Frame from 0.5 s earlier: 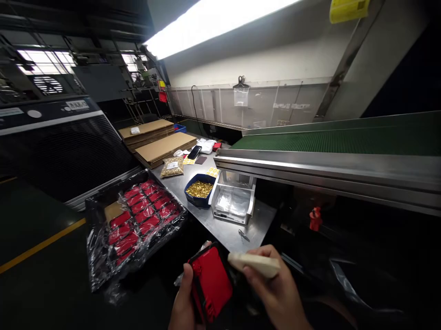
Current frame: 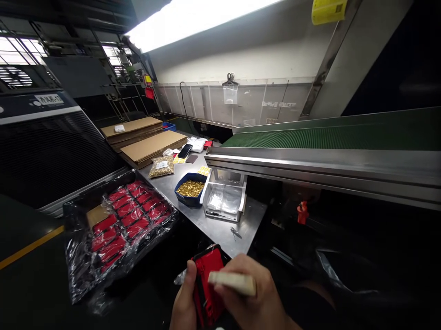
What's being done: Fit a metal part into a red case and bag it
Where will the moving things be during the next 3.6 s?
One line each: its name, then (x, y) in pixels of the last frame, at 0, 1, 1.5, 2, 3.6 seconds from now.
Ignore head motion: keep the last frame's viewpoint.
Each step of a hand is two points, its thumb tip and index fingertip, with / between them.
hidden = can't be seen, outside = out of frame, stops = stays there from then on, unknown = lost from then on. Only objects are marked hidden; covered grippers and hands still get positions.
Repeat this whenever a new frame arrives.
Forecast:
red and black plastic case: (209, 286) (214, 288) (206, 288) (200, 288) hidden
beige half-round pad: (233, 282) (236, 271) (259, 223) (245, 221) (247, 220)
left hand: (196, 259)/(216, 268) (201, 259)/(219, 277) (188, 255)/(219, 267) (182, 286)/(197, 256) unknown
right hand: (219, 285)/(219, 281) (221, 296)/(220, 283) (257, 223)/(257, 223) (246, 218)/(252, 215) (234, 233)/(238, 230)

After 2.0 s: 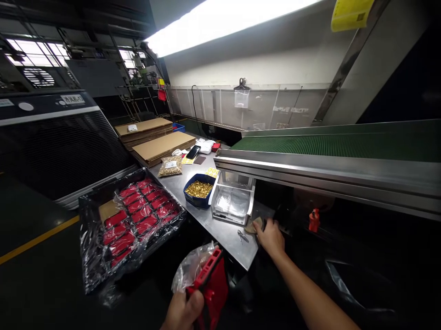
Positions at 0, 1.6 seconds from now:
right hand: (255, 223)/(261, 220) (242, 237)/(246, 235)

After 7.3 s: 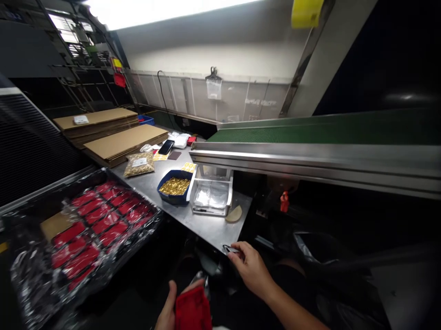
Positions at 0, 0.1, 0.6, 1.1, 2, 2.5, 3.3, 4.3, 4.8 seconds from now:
red and black plastic case: (194, 310) (196, 315) (190, 326) outside outside (200, 322) (219, 304) (224, 295) (227, 295)
metal nail clipper: (231, 249) (220, 263) (186, 298) (189, 300) (191, 299) outside (219, 253) (235, 245) (235, 247)
clear plastic bag: (200, 279) (187, 274) hidden hidden hidden hidden (191, 275) (200, 275) (205, 275)
left hand: (182, 278)/(207, 280) (176, 278)/(199, 272) (169, 284)/(197, 271) (166, 281)/(199, 268) (183, 274)/(198, 294) (181, 272)/(215, 277) (214, 303)/(208, 280) unknown
right hand: (232, 253)/(230, 249) (220, 268)/(219, 270) (191, 311)/(188, 308) (195, 311)/(191, 314) (201, 300)/(193, 295) outside (225, 249)/(223, 269) (240, 240)/(233, 252) (242, 247)/(235, 261)

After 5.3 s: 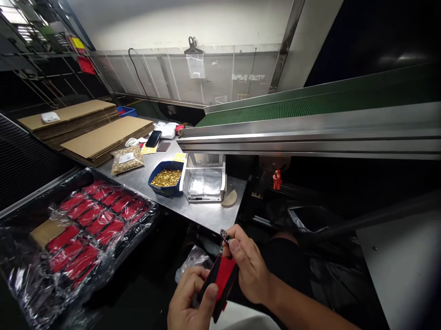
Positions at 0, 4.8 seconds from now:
metal nail clipper: (226, 237) (219, 220)
clear plastic bag: (193, 263) (219, 261)
left hand: (214, 279)/(211, 289) (223, 257)/(223, 264)
right hand: (232, 240)/(226, 253) (220, 253)/(221, 256)

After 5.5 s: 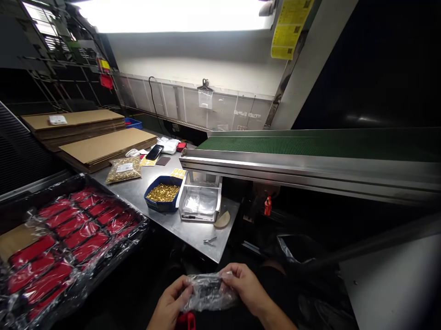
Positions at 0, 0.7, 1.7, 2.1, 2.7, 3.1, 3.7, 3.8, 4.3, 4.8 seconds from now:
red and black plastic case: (186, 321) (186, 321) (186, 321) outside outside outside (164, 327) (163, 327) (156, 323) (143, 314)
clear plastic bag: (208, 291) (211, 296) (166, 315) (166, 324) (176, 322) (173, 324) (180, 329) outside (177, 329) (171, 314)
left hand: (195, 285)/(195, 291) (201, 289)/(193, 307) outside outside outside (153, 326)/outside (169, 309)/(163, 321) (173, 315)/(168, 323) (163, 308)/(176, 306) (171, 310)/(147, 295)
right hand: (221, 274)/(221, 279) (214, 270)/(215, 283) (186, 310)/(185, 313) outside outside outside (191, 309)/(190, 321) (190, 311)/(189, 322) (192, 319)/(190, 318) (191, 319)/(188, 302)

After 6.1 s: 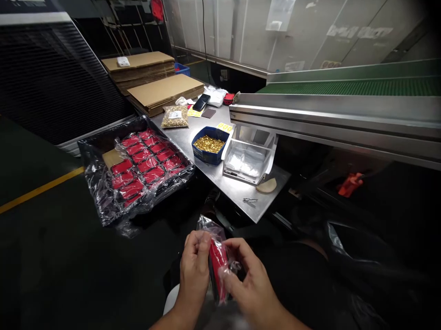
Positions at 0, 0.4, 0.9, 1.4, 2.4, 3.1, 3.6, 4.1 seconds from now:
red and black plastic case: (218, 266) (229, 277) (236, 281) (235, 288) (238, 294) (235, 295) (235, 291) (234, 282)
clear plastic bag: (216, 257) (229, 262) (235, 265) (234, 272) (238, 278) (235, 280) (235, 277) (233, 270)
left hand: (208, 234)/(211, 242) (237, 269)/(229, 239) (235, 266)/(233, 241) (229, 254)/(234, 246) (233, 263)/(240, 249) (228, 259)/(236, 249) (229, 259)/(235, 250) (228, 249)/(234, 244)
right hand: (224, 273)/(223, 248) (224, 263)/(230, 266) (236, 261)/(235, 272) (237, 260)/(238, 279) (242, 282)/(244, 287) (242, 286)/(241, 286) (241, 277)/(242, 283) (236, 248)/(242, 272)

